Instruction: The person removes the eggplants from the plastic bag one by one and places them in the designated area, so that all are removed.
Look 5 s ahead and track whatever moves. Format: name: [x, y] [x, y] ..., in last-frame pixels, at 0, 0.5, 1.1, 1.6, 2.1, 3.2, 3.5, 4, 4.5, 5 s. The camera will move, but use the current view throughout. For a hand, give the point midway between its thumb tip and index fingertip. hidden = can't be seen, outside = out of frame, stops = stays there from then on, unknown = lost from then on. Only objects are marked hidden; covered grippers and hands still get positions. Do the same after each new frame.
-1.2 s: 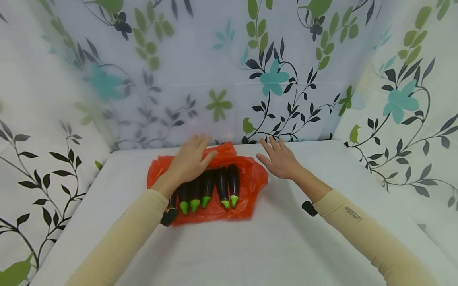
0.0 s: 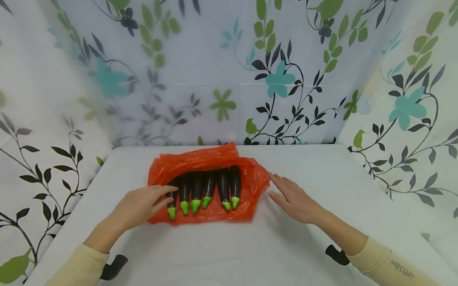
dark purple eggplant: [235, 186] [235, 186] [235, 186] [235, 186] [235, 186] [235, 185] [235, 185] [241, 183] [247, 183] [267, 155]
left hand: [172, 197] [152, 197] [149, 200] stops
right hand: [264, 183] [260, 182] [254, 182] [240, 179] [228, 180] [227, 192] [226, 191] [232, 189] [241, 190] [262, 161]

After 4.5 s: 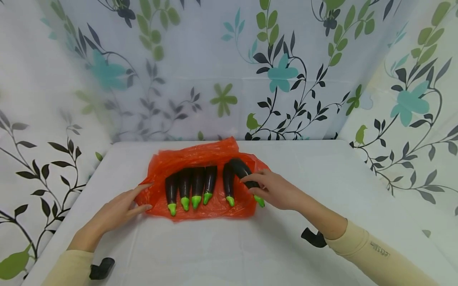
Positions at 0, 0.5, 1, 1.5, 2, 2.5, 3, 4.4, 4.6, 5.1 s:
dark purple eggplant: [248, 180] [269, 152] [279, 147] [282, 147] [279, 154] [276, 163] stops
right hand: [242, 187] [264, 158] [274, 150] [276, 149] [272, 156] [269, 163] [268, 164] [272, 159] [276, 156] [271, 156]

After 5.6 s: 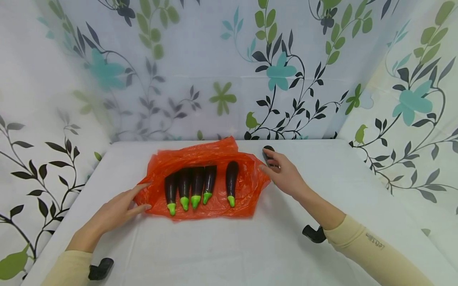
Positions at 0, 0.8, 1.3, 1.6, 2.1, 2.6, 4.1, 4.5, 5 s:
right hand: [257, 158] [241, 167] [233, 172] [230, 173] [228, 174] [226, 177] [222, 183] [226, 181] [228, 180]

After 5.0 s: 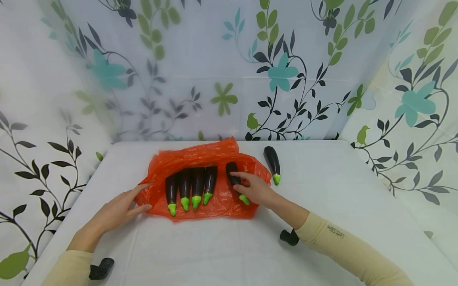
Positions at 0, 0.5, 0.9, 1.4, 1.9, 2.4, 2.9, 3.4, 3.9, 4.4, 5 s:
dark purple eggplant: [235, 182] [240, 182] [250, 172] [265, 159] [274, 150] [281, 149] [288, 149] [291, 154] [288, 163] stops
right hand: [228, 181] [234, 181] [245, 172] [260, 158] [270, 149] [278, 146] [284, 147] [286, 153] [281, 161] stops

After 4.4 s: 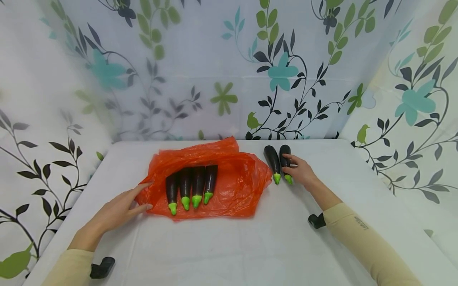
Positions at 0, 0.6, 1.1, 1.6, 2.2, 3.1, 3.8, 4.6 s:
right hand: [279, 161] [278, 162] [282, 159] [289, 154] [284, 150] [262, 157] [247, 165] [228, 171]

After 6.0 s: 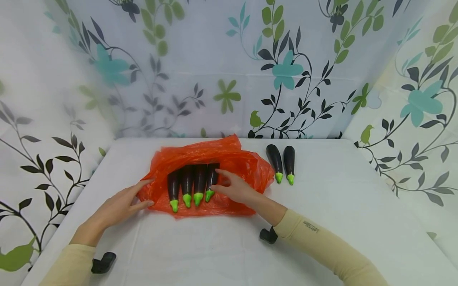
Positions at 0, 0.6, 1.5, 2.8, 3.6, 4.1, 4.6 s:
dark purple eggplant: [212, 181] [212, 181] [212, 181] [217, 181] [228, 187] [237, 185] [254, 167]
right hand: [210, 178] [204, 177] [203, 181] [210, 180] [221, 188] [231, 188] [248, 168]

